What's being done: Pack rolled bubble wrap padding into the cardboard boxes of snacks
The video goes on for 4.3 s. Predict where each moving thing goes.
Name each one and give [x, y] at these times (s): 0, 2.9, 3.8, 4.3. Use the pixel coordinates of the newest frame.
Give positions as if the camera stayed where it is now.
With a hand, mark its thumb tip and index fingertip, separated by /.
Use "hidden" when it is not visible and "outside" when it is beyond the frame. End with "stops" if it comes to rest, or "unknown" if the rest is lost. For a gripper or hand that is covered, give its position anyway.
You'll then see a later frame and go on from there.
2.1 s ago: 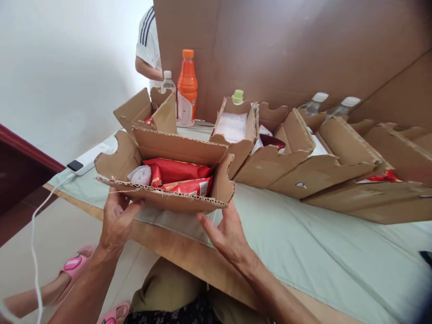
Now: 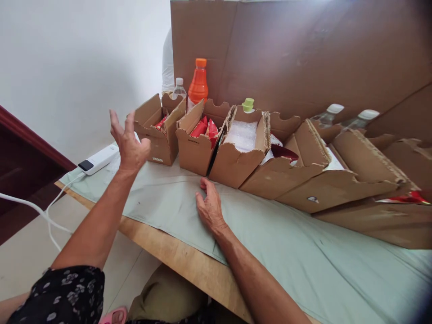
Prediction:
narrow bubble wrap strip: hidden [144, 179] [191, 309] outside
left hand: [146, 140]/[137, 115] [133, 187]/[134, 178] outside outside
right hand: [197, 194]/[199, 180] [303, 257]/[298, 248] [232, 304]/[219, 262] outside/[196, 313]

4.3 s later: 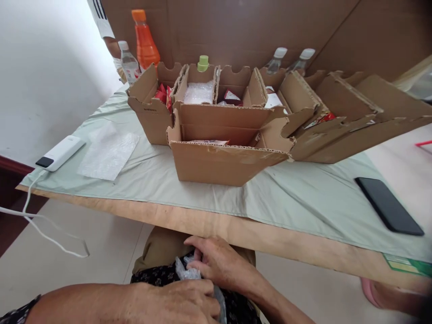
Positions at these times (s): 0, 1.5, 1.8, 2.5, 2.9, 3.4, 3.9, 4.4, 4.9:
narrow bubble wrap strip: [190, 273] [213, 199] [213, 199] [213, 199] [213, 199] [210, 201] [210, 202] [208, 202] [174, 209]
wide bubble wrap sheet: [108, 152] [109, 147] [90, 144] [87, 151] stops
left hand: outside [125, 155]/[120, 150] [101, 152]/[97, 150] [188, 174]/[189, 168] [182, 170]/[178, 151] [182, 211]/[189, 201] [192, 213]/[200, 199] [180, 219]/[188, 203] [152, 183]/[165, 180]
right hand: [192, 266]/[182, 246] [268, 206]/[272, 196] unknown

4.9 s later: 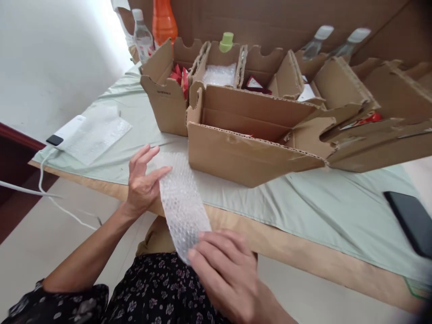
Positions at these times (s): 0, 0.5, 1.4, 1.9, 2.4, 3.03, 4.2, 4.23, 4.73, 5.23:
cardboard box with red, brown and pink snack packets: [253, 135] [253, 135] [253, 135] [253, 135] [253, 135] [253, 135] [246, 146] [246, 146] [244, 146] [248, 139]
narrow bubble wrap strip: [182, 205] [173, 187] [168, 184] [168, 183] [167, 186] [173, 203] [277, 127] [273, 131] [258, 143] [262, 143]
left hand: [160, 174]/[174, 173] [158, 235]/[174, 211] [159, 215]/[164, 205] [159, 205]/[160, 192] [154, 194]/[154, 184] [171, 207]/[179, 197] [200, 156]/[209, 152] [200, 156]/[209, 153] [199, 156]/[208, 155] [195, 164]/[180, 133]
right hand: [201, 254]/[187, 250] [192, 226]/[179, 221] [180, 207]/[172, 207] [180, 201]/[172, 199] [176, 200]/[170, 193] [190, 207]/[185, 199] [278, 118]/[291, 129] [272, 122]/[289, 131] [258, 142]/[276, 148] [346, 171]/[344, 167]

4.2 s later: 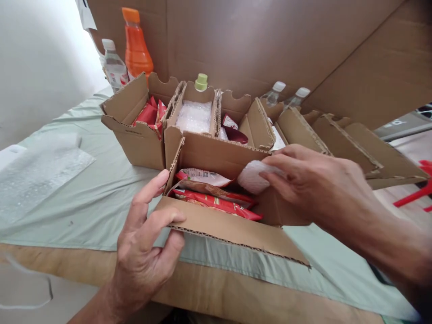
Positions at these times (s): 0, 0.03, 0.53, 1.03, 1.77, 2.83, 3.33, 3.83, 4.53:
cardboard box with red, brown and pink snack packets: [226, 198] [226, 198] [224, 197] [228, 189] [233, 235] [45, 212] [57, 176] [65, 150] [96, 116]
narrow bubble wrap strip: [255, 177] [251, 179] [237, 184] [240, 185] [251, 214] [102, 177] [101, 168] [101, 161] hidden
left hand: [172, 221]/[182, 221] [172, 221]/[183, 221] [170, 219]/[181, 222] [168, 220]/[149, 181] [181, 264]/[178, 244] [40, 264]/outside unknown
right hand: [256, 171]/[268, 178] [250, 172]/[266, 180] [236, 184]/[254, 191] [326, 233]/[318, 219] [263, 290]/[272, 301] [105, 217]/[117, 174] [146, 262]/[135, 238] [114, 205]/[108, 176] [126, 208]/[115, 198]

